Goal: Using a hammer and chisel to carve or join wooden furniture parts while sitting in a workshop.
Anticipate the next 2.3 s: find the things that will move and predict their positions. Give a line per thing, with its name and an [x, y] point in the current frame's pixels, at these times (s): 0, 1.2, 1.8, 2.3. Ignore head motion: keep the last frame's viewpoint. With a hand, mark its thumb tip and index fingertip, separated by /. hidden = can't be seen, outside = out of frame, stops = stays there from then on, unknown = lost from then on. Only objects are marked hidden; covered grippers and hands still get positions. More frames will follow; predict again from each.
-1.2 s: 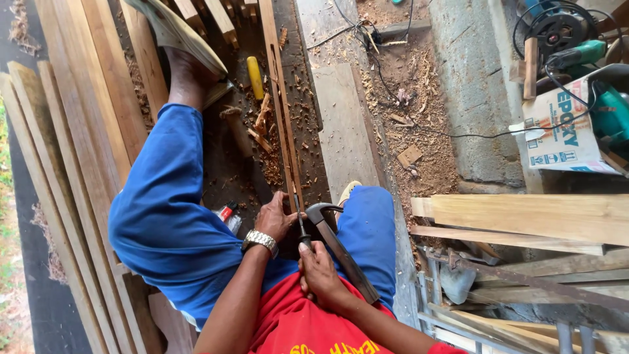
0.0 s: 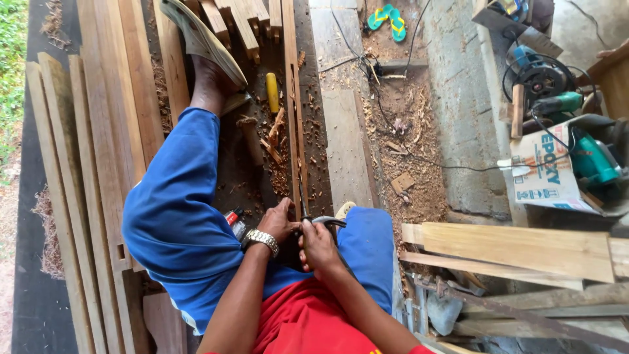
chisel with dark handle: [304, 212] [299, 173] [300, 171] [299, 141]
right hand: [303, 222]/[300, 232] [300, 178]/[295, 188] [300, 177]/[297, 188] [299, 151]/[296, 163]

